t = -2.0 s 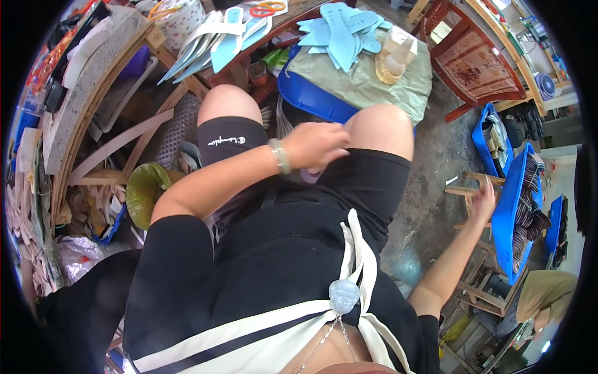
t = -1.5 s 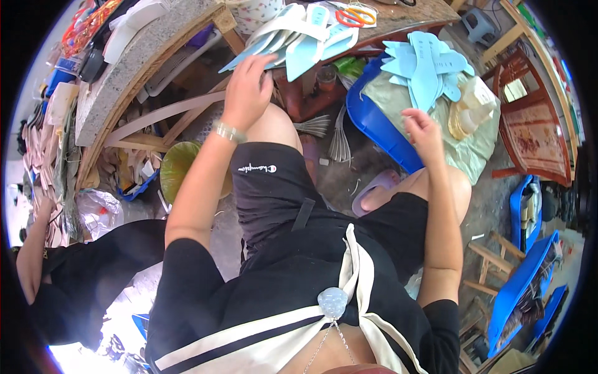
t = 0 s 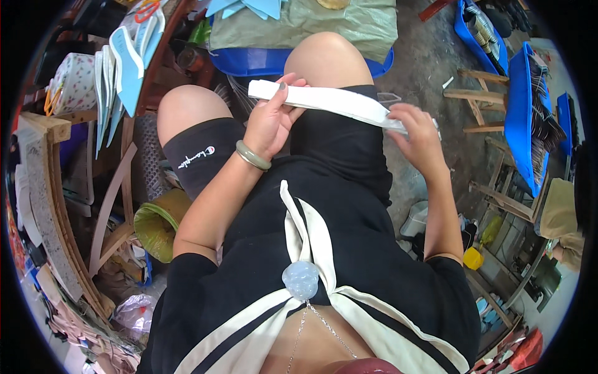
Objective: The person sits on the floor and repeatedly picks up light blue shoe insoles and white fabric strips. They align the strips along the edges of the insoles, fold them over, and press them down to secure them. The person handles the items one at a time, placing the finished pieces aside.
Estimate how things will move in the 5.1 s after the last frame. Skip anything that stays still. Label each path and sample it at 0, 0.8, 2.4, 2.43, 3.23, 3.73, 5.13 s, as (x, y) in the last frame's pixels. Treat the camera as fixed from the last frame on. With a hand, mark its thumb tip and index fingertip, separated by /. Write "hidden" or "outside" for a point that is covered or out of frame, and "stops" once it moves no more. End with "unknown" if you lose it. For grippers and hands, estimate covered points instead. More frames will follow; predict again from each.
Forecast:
bundle of white fabric strips: (338, 102) (343, 96) (329, 89) stops
white fabric strip: hidden (319, 100) (304, 144) (303, 144) (311, 148) (314, 149) (302, 101)
left hand: (281, 83)/(294, 77) (268, 94)/(260, 83) (272, 86)/(273, 70) (272, 88)/(274, 68) (286, 99)/(292, 74) (291, 98)/(295, 75) (274, 50)/(294, 48)
right hand: (396, 129)/(396, 117) (369, 108)/(375, 101) (283, 90)/(288, 77) (281, 92)/(287, 78) (298, 86)/(295, 85) (300, 90)/(300, 87) (330, 109)/(329, 106)

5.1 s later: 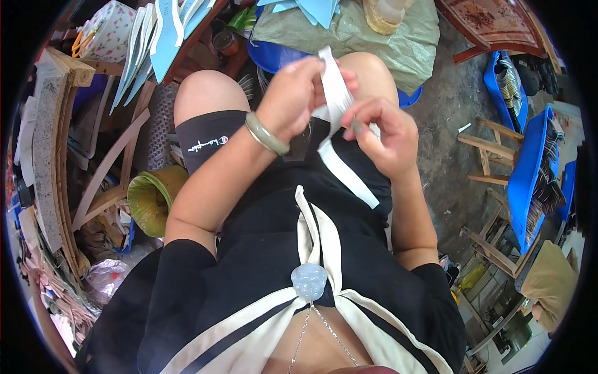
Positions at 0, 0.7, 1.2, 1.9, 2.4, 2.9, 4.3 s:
white fabric strip: (335, 117) outside (276, 6) (345, 112) (320, 126) (350, 123) (313, 74)
light blue shoe insole: hidden hidden hidden hidden outside outside (251, 53)
clear plastic backing film: (301, 145) (407, 166) (476, 88) (476, 88) (476, 88) (476, 88) hidden
right hand: (359, 131)/(360, 129) (399, 198)/(398, 194) (307, 54)/(297, 53) (453, 93)/(454, 85) (332, 144)/(326, 136) (363, 111)/(361, 98) (324, 56)/(317, 49)

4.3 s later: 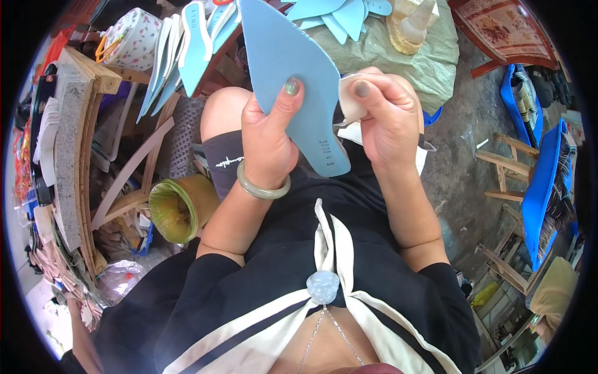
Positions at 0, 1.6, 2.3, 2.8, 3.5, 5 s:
white fabric strip: (349, 105) (284, 81) (298, 93) (294, 115) (271, 126) (332, 98)
light blue shoe insole: (292, 79) (243, 84) (264, 78) (277, 84) (173, 110) (310, 123)
left hand: (287, 84)/(299, 71) (217, 79)/(273, 44) (263, 76)/(291, 58) (252, 94)/(296, 73) (204, 108)/(221, 67) (319, 143)/(315, 119)
right hand: (361, 88)/(353, 80) (303, 105)/(299, 90) (293, 111)/(292, 103) (298, 67)/(301, 85) (306, 136)/(296, 127) (365, 75)/(355, 46)

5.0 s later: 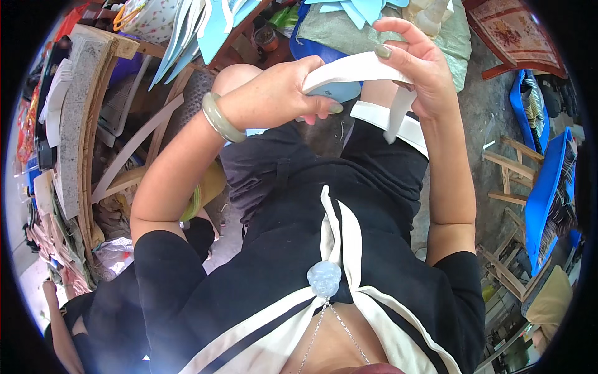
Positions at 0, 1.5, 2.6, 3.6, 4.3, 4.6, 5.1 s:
white fabric strip: (350, 67) (260, 35) (217, 35) (200, 32) (242, 46) (275, 48) (320, 65)
light blue shoe insole: (327, 92) (304, 101) (297, 96) (288, 97) (295, 93) (312, 91) (308, 85)
left hand: (336, 110)/(332, 89) (293, 55)/(321, 43) (290, 64)/(300, 61) (277, 57)/(292, 60) (293, 52)/(307, 53) (321, 55)/(331, 57) (317, 44)/(326, 50)
right hand: (384, 48)/(374, 23) (311, 82)/(313, 63) (346, 84)/(335, 82) (331, 91)/(324, 91) (325, 115)/(310, 125) (331, 83)/(324, 98) (331, 100)/(317, 110)

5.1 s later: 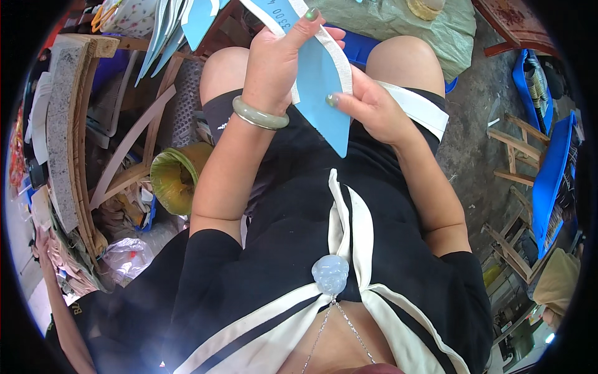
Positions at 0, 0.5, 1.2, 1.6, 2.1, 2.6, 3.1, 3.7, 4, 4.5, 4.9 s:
bundle of white fabric strips: (415, 106) (415, 106) (415, 106) (415, 106) (415, 106) (415, 106) (415, 106) (415, 106) (415, 106) (415, 106) (392, 97)
white fabric strip: (322, 39) (332, 48) (337, 20) (351, 39) (363, 53) (384, 34) (366, 79) outside outside outside outside
light blue shoe insole: (310, 62) (311, 62) (303, 93) (330, 43) (337, 56) (364, 44) (344, 83) (311, 28) (161, 28) (168, 26) (168, 26)
left hand: (319, 16)/(328, 23) (314, 16)/(335, 28) (334, 3)/(352, 41) (345, 62)/(342, 21) (348, 72)/(338, 35) (360, 63)/(350, 27) (367, 24)/(366, 28) (292, 28)/(334, 45) (208, 2)/outside (329, 48)/(327, 31) (359, 99)/(365, 80)
right hand: (337, 78)/(321, 89) (334, 84)/(324, 100) (336, 31)/outside (358, 45)/(341, 11) (353, 60)/(342, 11) (376, 39)/(371, 10) (388, 5)/outside (338, 20)/outside (377, 37)/outside (433, 43)/(432, 16) (397, 114)/(397, 96)

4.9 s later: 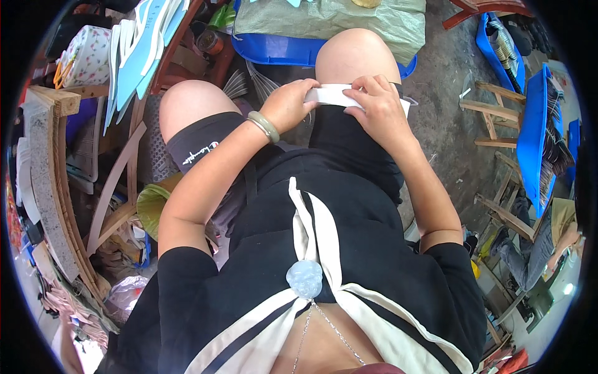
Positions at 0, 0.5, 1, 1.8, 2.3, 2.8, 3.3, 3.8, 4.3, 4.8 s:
white fabric strip: hidden (326, 95) (355, 90) (365, 48) (353, 41) (340, 17) (342, 26) (327, 44) (323, 49) (302, 47)
left hand: (315, 104)/(317, 83) (295, 95)/(302, 83) (357, 93)/(355, 60) (335, 48)/(339, 51) (279, 62)/(281, 73) outside outside outside outside outside
right hand: (353, 111)/(349, 93) (355, 111)/(353, 98) (373, 74)/(371, 73) (395, 61)/(392, 52) (443, 29)/(436, 21) (356, 1)/outside (359, 4)/(350, 0) (306, 4)/(300, 1) (288, 1)/outside (325, 2)/outside

